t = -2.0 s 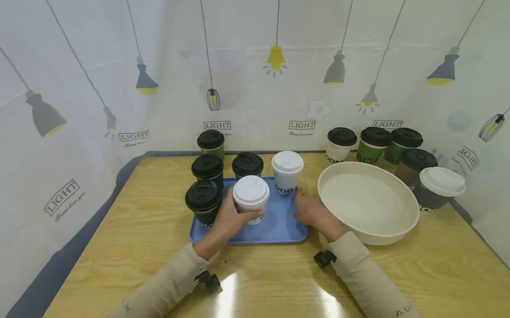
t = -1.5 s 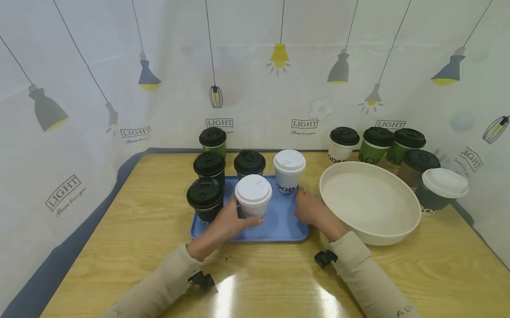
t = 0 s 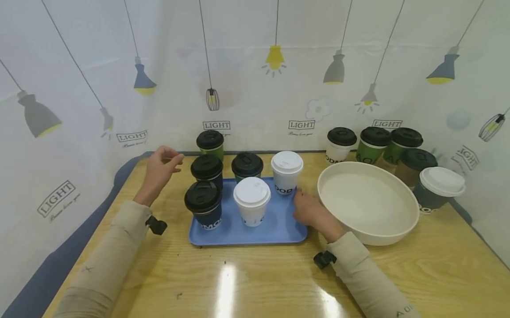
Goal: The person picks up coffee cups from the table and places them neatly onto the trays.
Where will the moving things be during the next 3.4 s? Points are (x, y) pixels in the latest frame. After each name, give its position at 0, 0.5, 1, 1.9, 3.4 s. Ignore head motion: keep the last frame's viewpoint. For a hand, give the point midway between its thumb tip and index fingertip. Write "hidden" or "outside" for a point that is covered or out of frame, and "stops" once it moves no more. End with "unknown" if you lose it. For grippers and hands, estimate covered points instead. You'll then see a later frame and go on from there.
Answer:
green cup with black lid: (211, 147) (211, 147) (217, 144) (205, 145) (160, 212)
left hand: (186, 155) (205, 142) (207, 137) (207, 141) (171, 205)

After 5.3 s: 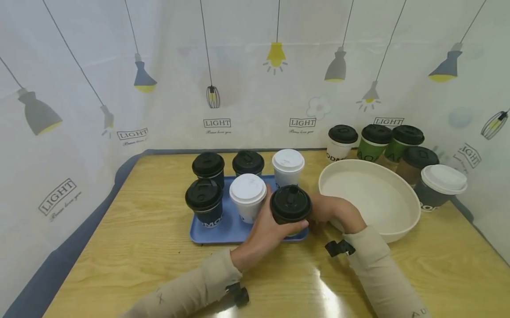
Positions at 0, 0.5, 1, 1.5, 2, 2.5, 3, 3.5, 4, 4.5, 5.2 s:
white cup with white lid: (248, 197) (248, 197) (248, 197) (248, 197) (248, 197) (248, 197) (248, 197) (235, 193) (216, 188) (199, 177) (186, 165)
green cup with black lid: (290, 212) (290, 204) (291, 202) (289, 202) (289, 202) (289, 202) (289, 202) (276, 196) (256, 192) (235, 181) (219, 166)
blue rectangular tray: (249, 211) (249, 211) (249, 211) (249, 211) (249, 211) (249, 211) (248, 209) (238, 206) (220, 203) (203, 191) (190, 178)
left hand: (285, 196) (292, 195) (283, 209) (258, 207) (183, 175) (196, 201) (198, 200) (190, 198) (173, 198) (158, 192) (146, 190)

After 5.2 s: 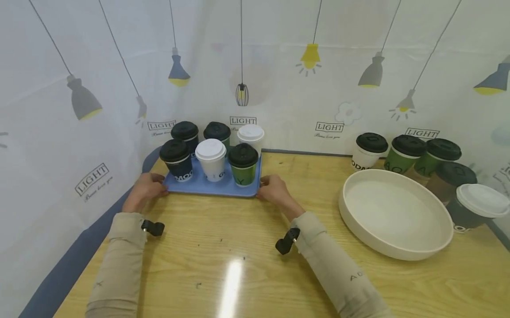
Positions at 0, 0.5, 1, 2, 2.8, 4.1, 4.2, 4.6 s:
round cream tray: (396, 213) (396, 213) (396, 213) (396, 213) (399, 214) (356, 213) (349, 214) (325, 211)
left hand: (170, 181) (168, 181) (176, 195) (309, 180) (347, 196) (310, 194) (305, 194) (283, 193)
right hand: (260, 185) (255, 186) (258, 185) (398, 175) (410, 188) (388, 194) (382, 196) (361, 198)

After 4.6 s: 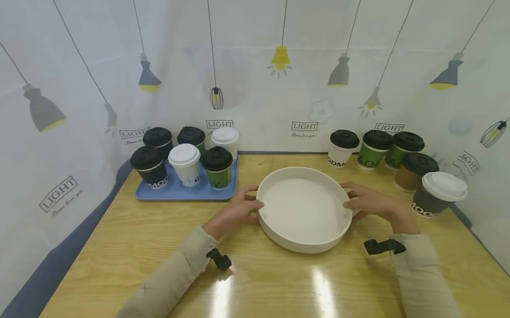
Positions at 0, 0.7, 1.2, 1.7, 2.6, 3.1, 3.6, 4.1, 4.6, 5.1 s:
round cream tray: (304, 208) (285, 210) stops
dark cup with white lid: (437, 194) (437, 194) (437, 194) (438, 193) (435, 195) (402, 184) (372, 170) (336, 165) (291, 176) (269, 180)
left hand: (262, 193) (245, 194) stops
right hand: (336, 193) (346, 164) (447, 165) (443, 180) (430, 186) (400, 175) (370, 164) (335, 160) (291, 171) (271, 173)

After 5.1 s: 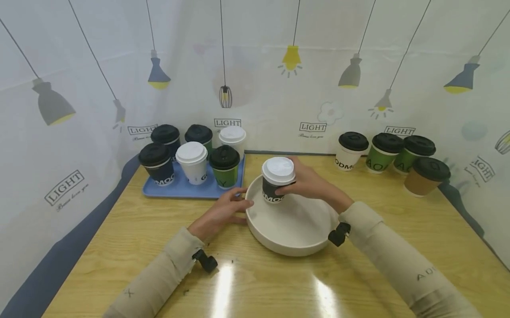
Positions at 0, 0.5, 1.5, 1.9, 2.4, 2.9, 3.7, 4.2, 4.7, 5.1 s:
dark cup with white lid: (277, 180) (268, 183) stops
right hand: (279, 174) (270, 178) (268, 176) (268, 177) (277, 173) (303, 164) (382, 158) (434, 171) (432, 169) (425, 165)

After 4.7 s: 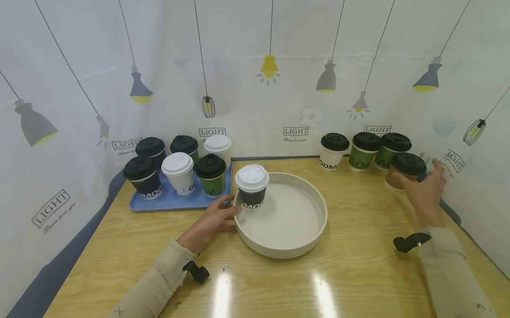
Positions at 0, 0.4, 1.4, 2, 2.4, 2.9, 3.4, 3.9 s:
brown cup with black lid: (404, 171) (403, 171) (400, 174) (399, 176) (395, 177) (385, 178) (372, 176) (358, 174)
right hand: (409, 164) (402, 160) (398, 164) (395, 166) (390, 168) (379, 169) (368, 167) (354, 166)

